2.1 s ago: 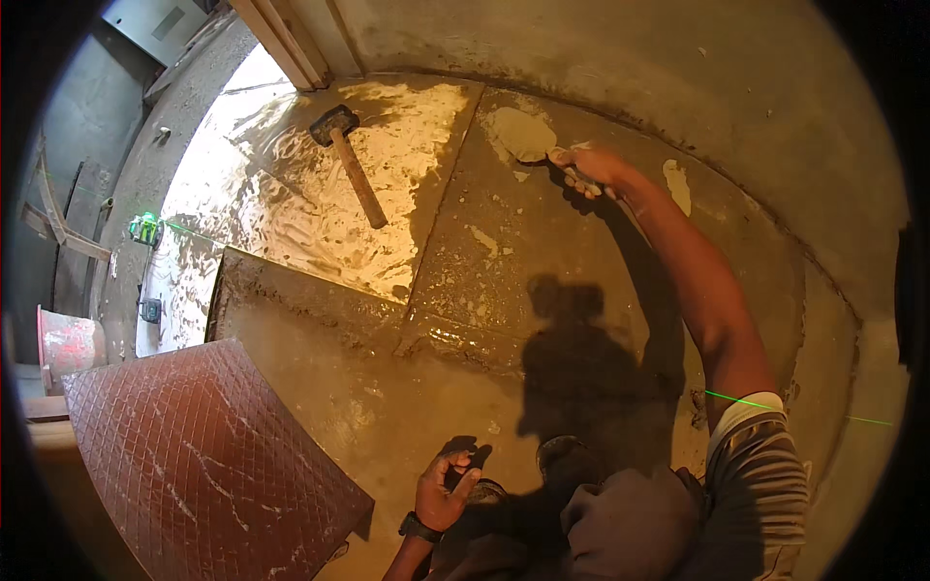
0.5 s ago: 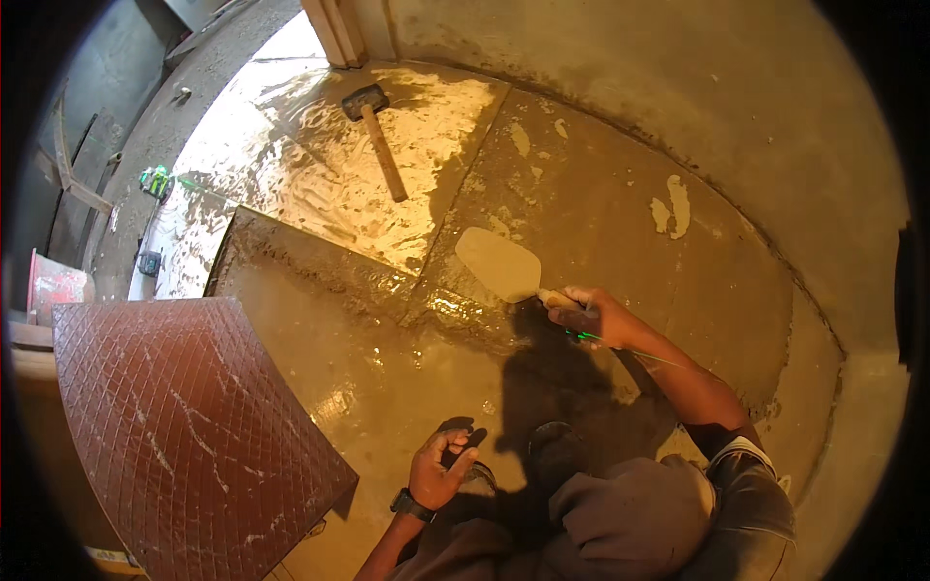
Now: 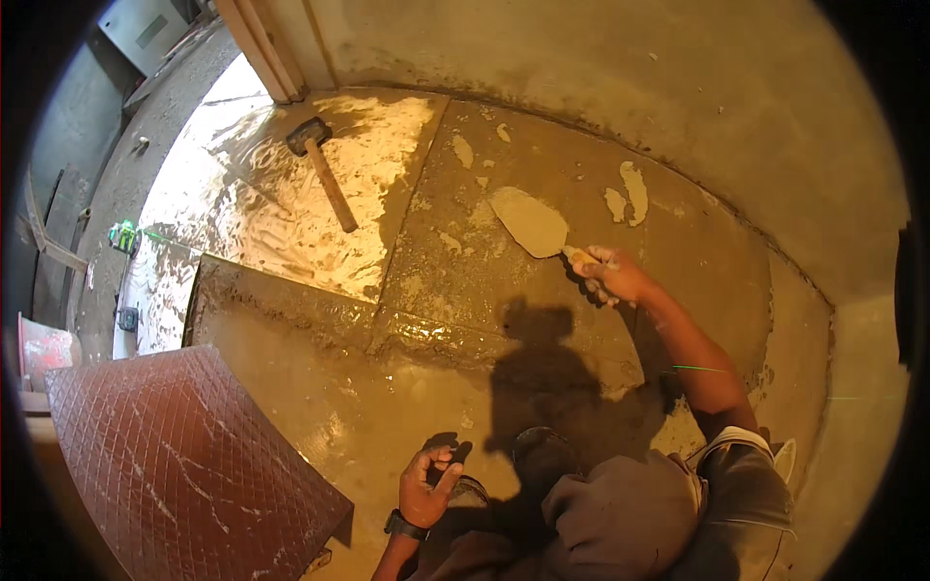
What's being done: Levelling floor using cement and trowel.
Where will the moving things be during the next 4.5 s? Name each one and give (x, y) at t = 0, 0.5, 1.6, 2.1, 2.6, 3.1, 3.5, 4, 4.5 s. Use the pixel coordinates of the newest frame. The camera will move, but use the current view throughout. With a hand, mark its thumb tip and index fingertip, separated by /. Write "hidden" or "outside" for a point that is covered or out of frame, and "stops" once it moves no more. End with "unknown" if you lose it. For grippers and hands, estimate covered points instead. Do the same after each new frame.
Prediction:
wooden-handled masonry trowel: (542, 231) (562, 146) (551, 289) (640, 200) (621, 174) (628, 264) (636, 305) (642, 297) (687, 184)
left hand: (459, 467)/(448, 454) (476, 459)/(464, 447) (484, 460)/(476, 444) (480, 458)/(469, 442) (494, 447)/(482, 434) (495, 450)/(484, 437) (497, 448)/(487, 433) (511, 453)/(501, 438) (511, 449)/(499, 436)
right hand: (577, 264)/(580, 267) (583, 163)/(583, 173) (589, 334)/(588, 326) (653, 229)/(651, 240) (638, 196)/(640, 214) (646, 308)/(646, 315) (651, 361)/(650, 349) (658, 353)/(661, 336) (682, 230)/(691, 224)

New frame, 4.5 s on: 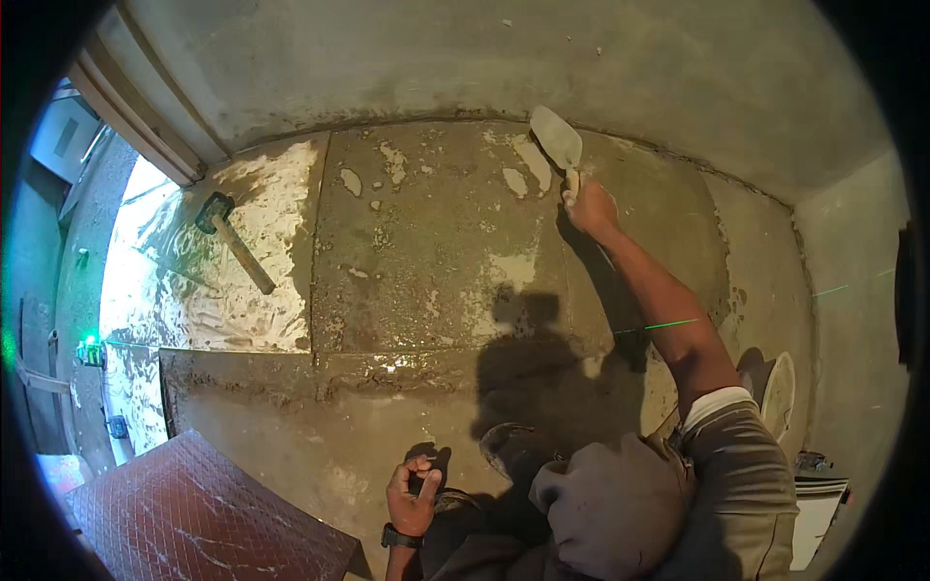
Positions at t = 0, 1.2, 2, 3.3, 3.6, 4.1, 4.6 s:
wooden-handled masonry trowel: (561, 147) (556, 154) (544, 144) (551, 168) (564, 171) (547, 150) (549, 168)
right hand: (568, 198)/(579, 187) (556, 198)/(565, 190) (559, 190)/(568, 179) (570, 220)/(579, 201) (576, 228)/(587, 210) (560, 196)/(571, 178) (568, 229)/(578, 200)

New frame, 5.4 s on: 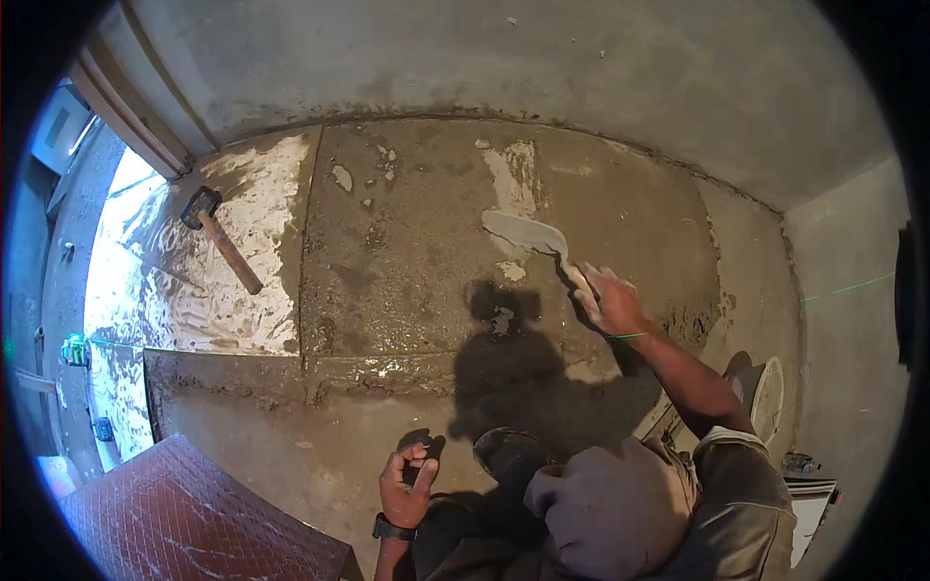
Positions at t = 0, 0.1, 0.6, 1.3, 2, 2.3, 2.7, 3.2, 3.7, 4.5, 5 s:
wooden-handled masonry trowel: (541, 240) (547, 227) (509, 145) (513, 144) (518, 139) (513, 144) (455, 151) (340, 160) (351, 222) (360, 194) (410, 227)
left hand: (433, 463)/(421, 451) (430, 464)/(419, 453) (424, 472)/(411, 461) (431, 475)/(419, 465) (437, 473)/(426, 462) (432, 474)/(420, 463) (430, 483)/(418, 469) (397, 501)/(386, 489) (386, 491)/(376, 479) (394, 493)/(384, 480) (401, 493)/(391, 479)
right hand: (583, 287)/(584, 256) (583, 283)/(586, 251) (533, 193)/(539, 170) (537, 196)/(542, 176) (542, 194)/(548, 174) (539, 195)/(543, 173) (488, 210)/(497, 185) (381, 198)/(384, 178) (410, 254)/(401, 223) (415, 236)/(411, 207) (467, 298)/(475, 272)

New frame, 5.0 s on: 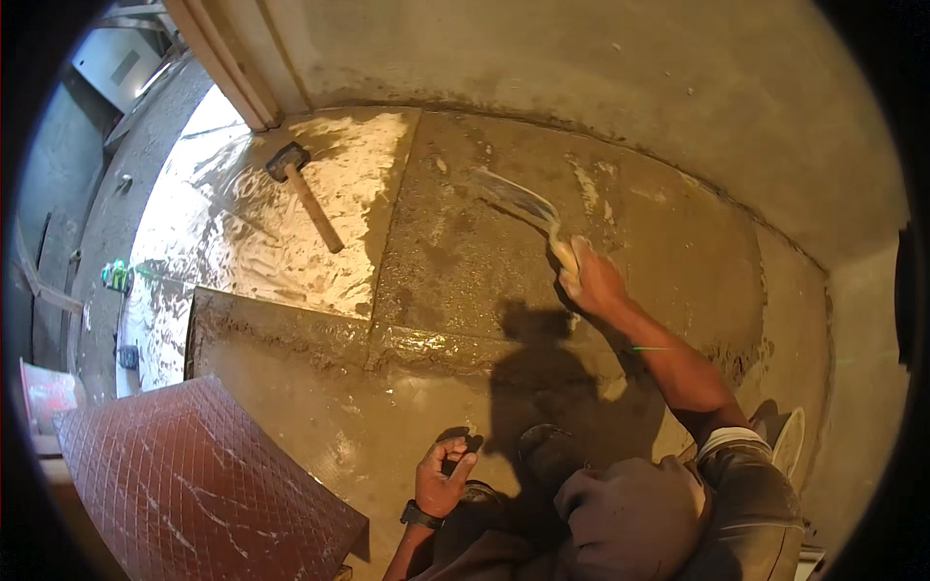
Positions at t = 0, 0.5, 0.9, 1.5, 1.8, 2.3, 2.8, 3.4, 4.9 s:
wooden-handled masonry trowel: (533, 208) (777, 324) (835, 456) (812, 438) (819, 437) (822, 443) (821, 395) (723, 313) (655, 259)
left hand: (474, 455)/(464, 441) (590, 408)/(583, 393) (597, 371)/(575, 349) (681, 355)/(657, 335) (690, 335)/(685, 308) (620, 362)/(616, 339) (602, 416)/(577, 397) (540, 479)/(513, 463) (511, 516)/(483, 496)
right hand: (573, 279)/(582, 258) (770, 389)/(778, 381) (824, 477)/(825, 476) (812, 447)/(809, 455) (817, 441)/(814, 449) (818, 461)/(812, 468) (813, 438)/(809, 433) (743, 348)/(737, 347) (681, 290)/(673, 278)

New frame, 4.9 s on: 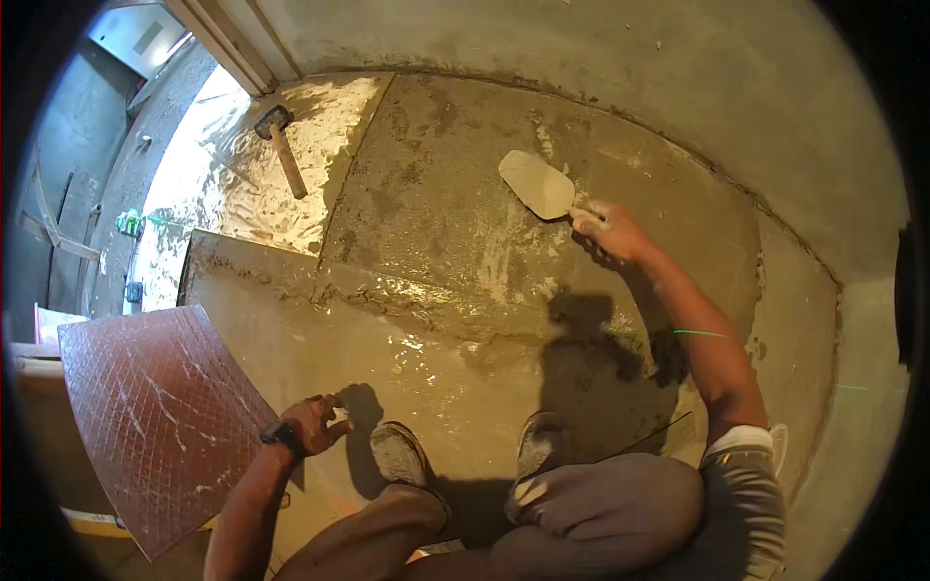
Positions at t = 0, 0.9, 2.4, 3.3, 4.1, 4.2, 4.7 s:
wooden-handled masonry trowel: (548, 193) (499, 180) (663, 245) (770, 474) (787, 476) stops
left hand: (354, 429)/(340, 404) (340, 416)/(325, 391) (369, 388)/(355, 361) (457, 348)/(442, 322) (499, 346)/(479, 321) (495, 348)/(477, 320) (493, 340)/(476, 316)
right hand: (578, 228)/(578, 218) (527, 215)/(527, 212) (681, 297)/(683, 302) (767, 482)/(765, 487) (781, 496)/(769, 498) stops

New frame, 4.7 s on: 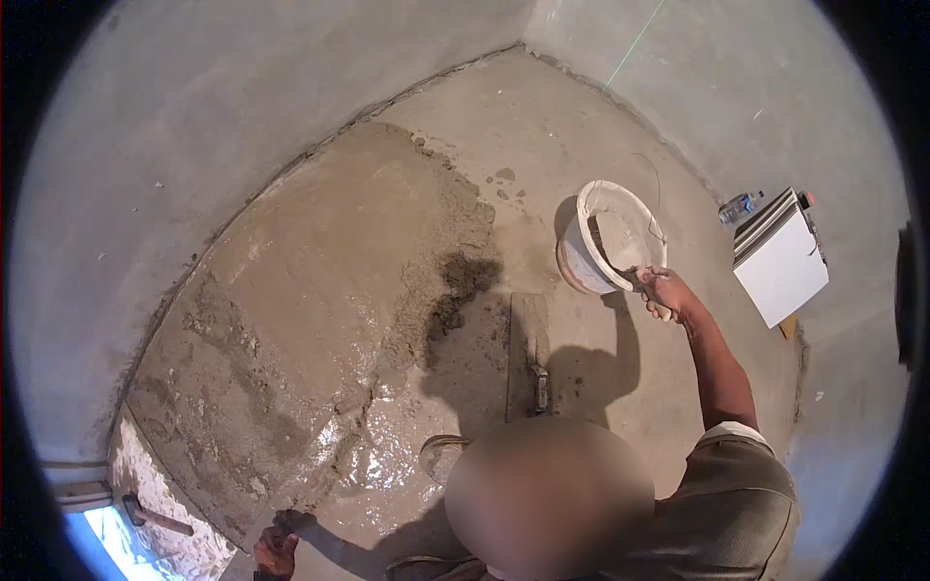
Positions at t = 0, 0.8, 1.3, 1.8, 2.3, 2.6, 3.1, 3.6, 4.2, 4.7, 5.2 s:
wooden-handled masonry trowel: (625, 251) (234, 377) (154, 367) (143, 380) (137, 404) (131, 440) (126, 466) (154, 498) (185, 536) (186, 477) (205, 466)
left hand: (296, 541)/(280, 537) (262, 568)/(251, 553) outside/(255, 577) outside outside outside outside outside outside outside outside
right hand: (637, 271)/(635, 282) (277, 398)/(287, 391) (160, 382)/(165, 383) (150, 387)/(154, 390) (146, 416)/(151, 415) (142, 450)/(146, 446) (136, 472)/(140, 470) (168, 501)/(167, 492) (199, 532)/(195, 522) (209, 478)/(205, 468) (223, 464)/(226, 455)

